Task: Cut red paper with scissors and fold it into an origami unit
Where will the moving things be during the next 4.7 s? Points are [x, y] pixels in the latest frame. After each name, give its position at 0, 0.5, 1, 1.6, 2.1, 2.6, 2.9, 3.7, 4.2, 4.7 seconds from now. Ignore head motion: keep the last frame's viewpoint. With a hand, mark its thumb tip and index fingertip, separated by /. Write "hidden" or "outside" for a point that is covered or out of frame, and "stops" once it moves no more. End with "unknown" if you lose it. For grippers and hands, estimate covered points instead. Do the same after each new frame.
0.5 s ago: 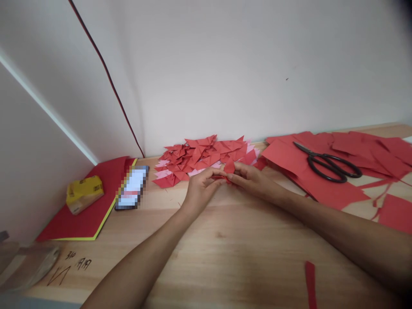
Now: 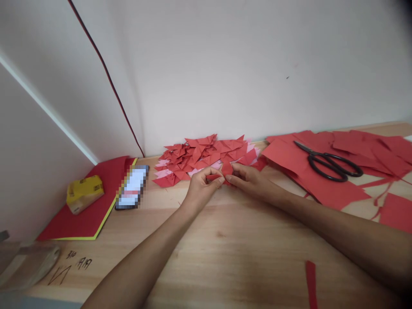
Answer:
folded red paper piece: [225, 172] [223, 171] [223, 172] [220, 174] [220, 172] [219, 175] stops
left hand: [226, 179]/[223, 180] [225, 178]/[216, 174] [226, 177]/[218, 171] [225, 175]/[218, 177] [229, 178]/[225, 185] [227, 176]/[221, 192] [226, 175]/[222, 193] [225, 175]/[218, 190] [224, 174]/[218, 188] [226, 176]/[221, 187]
right hand: [226, 177]/[232, 182] [224, 179]/[229, 184] [225, 182]/[230, 186] [225, 182]/[235, 187] [225, 179]/[233, 187] [225, 183]/[232, 192] stops

